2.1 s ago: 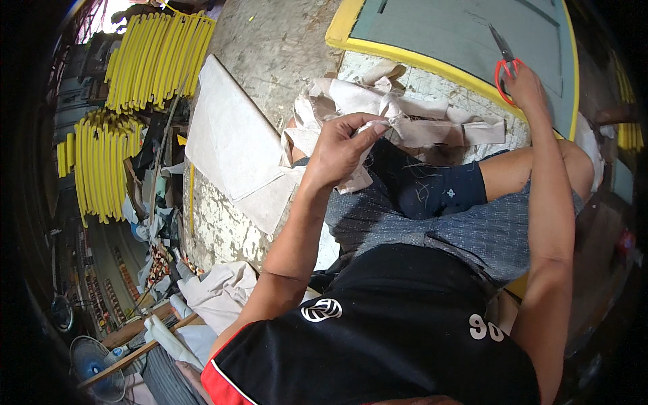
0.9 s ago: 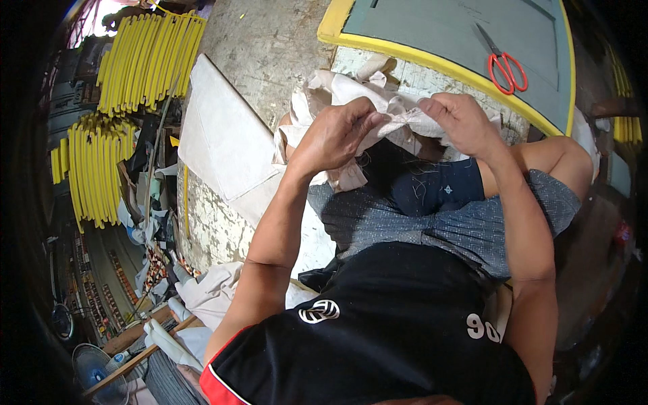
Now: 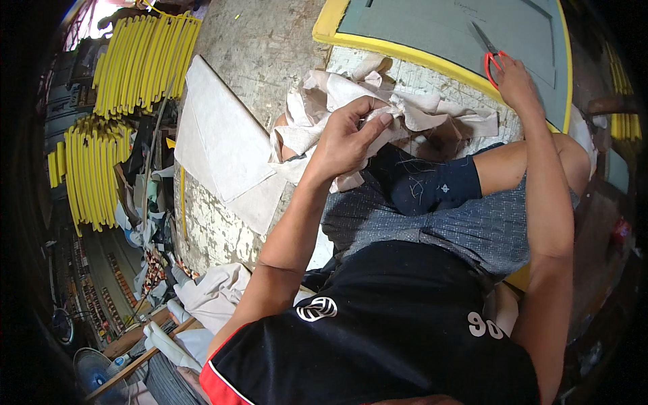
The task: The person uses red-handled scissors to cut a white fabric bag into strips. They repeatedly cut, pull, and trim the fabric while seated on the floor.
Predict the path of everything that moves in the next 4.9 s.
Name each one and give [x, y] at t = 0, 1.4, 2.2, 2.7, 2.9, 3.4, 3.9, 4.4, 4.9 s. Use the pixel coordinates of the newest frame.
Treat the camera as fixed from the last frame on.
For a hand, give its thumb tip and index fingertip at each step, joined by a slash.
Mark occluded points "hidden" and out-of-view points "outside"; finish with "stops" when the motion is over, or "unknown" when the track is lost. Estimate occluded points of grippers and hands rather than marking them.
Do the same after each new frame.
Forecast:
red-handled scissors: [495, 56] [425, 181] [432, 169] [417, 107] [422, 111] [488, 47] [494, 50] stops
left hand: [388, 117]/[390, 119] [372, 116]/[382, 111] [377, 116]/[385, 115] [383, 126]/[389, 126] [384, 127]/[388, 128] [381, 126]/[388, 126] [395, 133]/[391, 144] [392, 121]/[385, 135] [392, 119]/[393, 115]
right hand: [498, 70]/[501, 59] [431, 189]/[424, 201] [432, 187]/[431, 188] [408, 131]/[421, 118] [417, 125]/[425, 112] [477, 57]/[490, 48] [405, 120]/[416, 131] [411, 102]/[426, 116] [441, 85]/[448, 87]

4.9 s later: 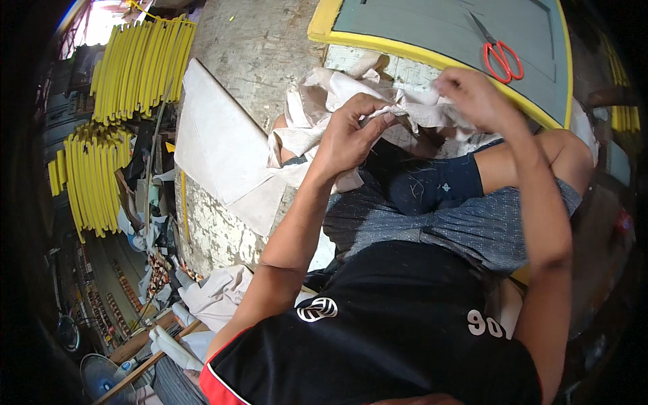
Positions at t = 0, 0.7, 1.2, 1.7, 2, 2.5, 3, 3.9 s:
red-handled scissors: [493, 45] [485, 46] [417, 174] [416, 178] [416, 176] [421, 172] [442, 117] [439, 129]
white fabric bag, partly cut into strips: [340, 93] [333, 89] [330, 89] [328, 90] [328, 90] [332, 94] [345, 101] [348, 106]
left hand: [391, 118]/[393, 114] [376, 103]/[384, 105] [372, 101]/[384, 107] [375, 100]/[384, 108] [373, 101]/[385, 108] [382, 112]/[390, 113] [393, 126]/[399, 125] [398, 130]/[403, 135]
right hand: [441, 82]/[448, 84] [490, 70]/[489, 65] [427, 187]/[418, 198] [427, 185]/[418, 201] [427, 184]/[418, 200] [423, 186]/[423, 193] [421, 138]/[432, 129] [419, 148]/[425, 152]

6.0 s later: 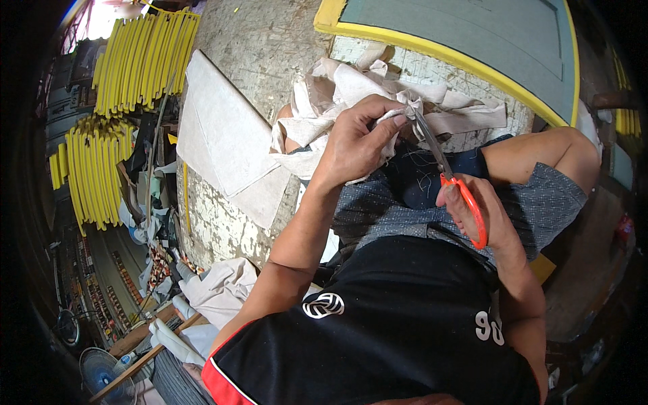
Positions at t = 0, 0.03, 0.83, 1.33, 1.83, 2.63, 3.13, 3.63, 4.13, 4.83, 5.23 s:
red-handled scissors: [448, 176] [448, 176] [464, 118] [482, 128] [451, 188] [448, 188] [450, 188] [453, 189] [450, 119] [471, 113] [485, 117]
white fabric bag, partly cut into strips: [349, 89] [350, 89] [361, 101] [354, 92] [356, 91] [356, 92] [356, 92] [358, 93] [360, 99] stops
left hand: [402, 119]/[405, 114] [404, 121]/[407, 117] [413, 126]/[417, 129] [409, 110]/[418, 117] [406, 109]/[416, 113] [406, 112]/[415, 117] [413, 124]/[412, 119] [412, 128]/[409, 122] [407, 129]/[410, 133] [414, 117]/[427, 122] [413, 117]/[423, 112]
right hand: [443, 189]/[445, 203] [444, 189]/[446, 202] [437, 138]/[442, 137] [454, 146]/[460, 150] [454, 199]/[441, 222] [447, 199]/[442, 219] [440, 199]/[447, 216] [443, 202]/[450, 219] [434, 136]/[441, 122] [444, 130]/[447, 131] [455, 133]/[459, 138]

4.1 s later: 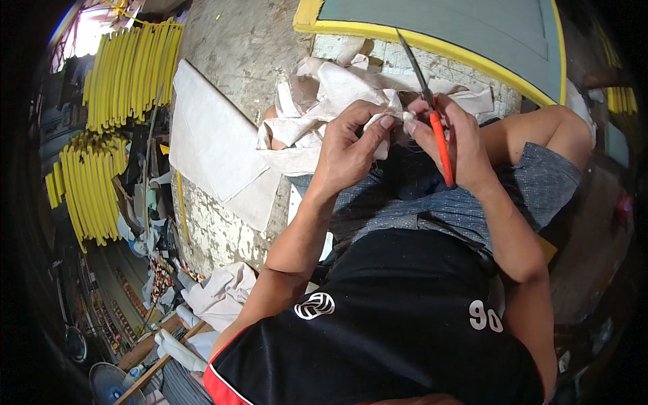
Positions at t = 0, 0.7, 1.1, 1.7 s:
red-handled scissors: [431, 105] [452, 98] [467, 100] [450, 179]
left hand: [389, 119]/[393, 123] [394, 106]/[409, 110] [393, 106]/[404, 101] [395, 109]/[405, 107]
right hand: [416, 124]/[423, 109] [426, 116]/[429, 118] [437, 118]/[442, 123] [443, 191]/[444, 208]

